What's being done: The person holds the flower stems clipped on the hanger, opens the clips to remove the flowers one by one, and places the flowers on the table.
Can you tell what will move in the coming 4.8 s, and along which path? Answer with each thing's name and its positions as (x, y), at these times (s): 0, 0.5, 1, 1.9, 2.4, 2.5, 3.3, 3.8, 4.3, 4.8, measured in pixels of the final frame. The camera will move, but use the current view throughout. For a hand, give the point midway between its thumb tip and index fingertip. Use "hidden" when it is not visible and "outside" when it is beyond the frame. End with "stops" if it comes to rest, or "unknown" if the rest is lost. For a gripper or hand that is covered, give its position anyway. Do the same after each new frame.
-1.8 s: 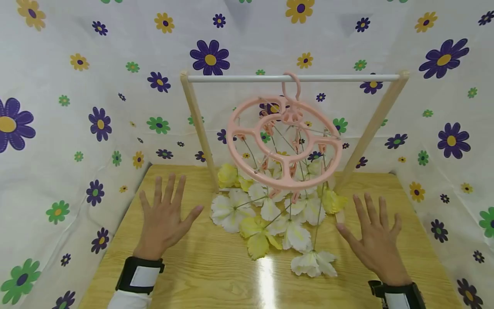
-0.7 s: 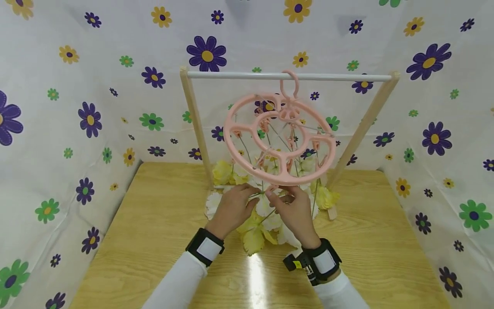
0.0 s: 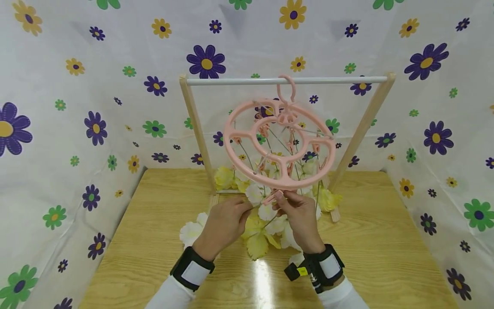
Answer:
white artificial flower: (193, 232) (178, 258) (125, 272) (126, 275) (100, 276) (91, 277) stops
yellow artificial flower: (259, 238) (259, 238) (259, 238) (259, 238) (259, 238) (259, 238) (259, 238) (250, 253) (239, 253) (208, 261)
left hand: (244, 207) (197, 200) (137, 199) (135, 202) (161, 184) (169, 182) (263, 206) (265, 209) (261, 212) (222, 209)
right hand: (267, 190) (267, 188) (266, 194) (287, 194) (287, 187) (286, 187) (279, 186) (275, 188) (276, 190) (281, 189)

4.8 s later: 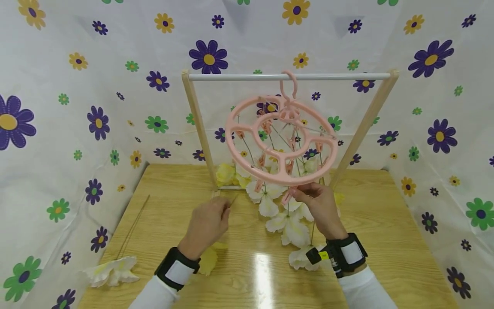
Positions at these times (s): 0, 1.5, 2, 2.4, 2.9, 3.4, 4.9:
yellow artificial flower: (209, 257) (148, 262) (149, 260) (134, 254) stops
white artificial flower: (303, 258) (303, 258) (303, 258) (303, 258) (303, 258) (274, 263) (255, 258)
left hand: (223, 206) (156, 204) (159, 204) (171, 199) (210, 200) (262, 209) (280, 213)
right hand: (282, 187) (295, 189) (313, 180) (311, 165) (308, 167) (300, 173) (296, 181)

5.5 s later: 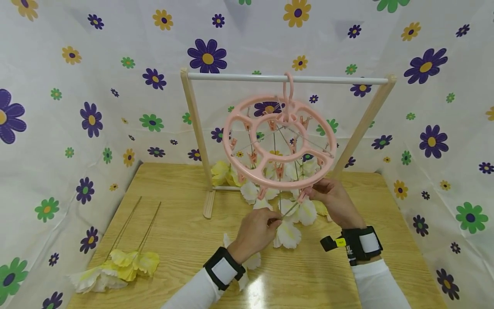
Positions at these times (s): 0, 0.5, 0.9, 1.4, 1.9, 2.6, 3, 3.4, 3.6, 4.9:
white artificial flower: (247, 260) (216, 268) (181, 277) (165, 285) (163, 287) (169, 285) (156, 278) stops
white artificial flower: (287, 233) (287, 233) (287, 233) (287, 233) (287, 233) (287, 232) (273, 241) (255, 248) (250, 249) (248, 251)
left hand: (272, 217) (242, 223) (200, 212) (172, 212) (173, 214) (174, 217) (188, 207) (242, 202) (252, 201) (259, 206)
right hand: (292, 184) (296, 182) (298, 182) (301, 176) (294, 189) (267, 193) (265, 198) (258, 201) (256, 201) (271, 169)

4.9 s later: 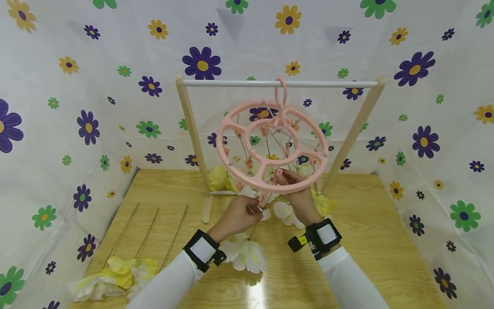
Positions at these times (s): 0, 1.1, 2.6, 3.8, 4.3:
white artificial flower: (245, 254) (244, 260) (181, 290) (190, 287) (190, 287)
left hand: (256, 209) (254, 212) (189, 239) (224, 165) (226, 168)
right hand: (267, 172) (272, 171) (271, 166) (267, 187) (256, 199)

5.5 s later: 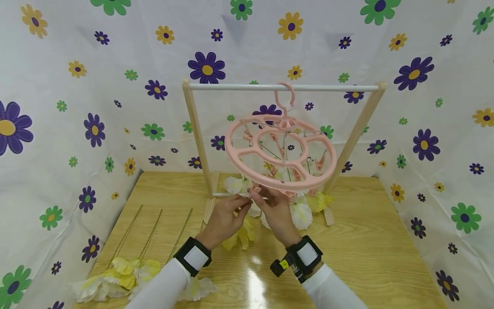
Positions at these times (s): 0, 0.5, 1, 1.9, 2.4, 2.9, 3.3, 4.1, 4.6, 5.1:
yellow artificial flower: (240, 234) (240, 237) (211, 233) (124, 256) (134, 251) (127, 244) stops
white artificial flower: (266, 207) (266, 207) (266, 207) (266, 207) (266, 207) (266, 207) (266, 207) (266, 207) (260, 221) (255, 235)
left hand: (244, 201) (243, 204) (214, 191) (132, 196) (140, 195) (195, 180) (227, 182) (252, 179) (251, 179) (249, 183)
right hand: (244, 189) (247, 188) (252, 184) (251, 184) (251, 181) (248, 187) (248, 208) (258, 203) (258, 191) (254, 179)

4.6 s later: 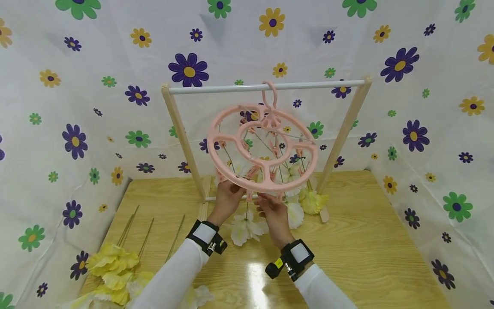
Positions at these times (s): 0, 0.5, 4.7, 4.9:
white artificial flower: (247, 228) (241, 244) (148, 256) (148, 256)
left hand: (242, 181) (239, 186) (149, 210) (162, 203)
right hand: (250, 193) (245, 181) (273, 199) (277, 193)

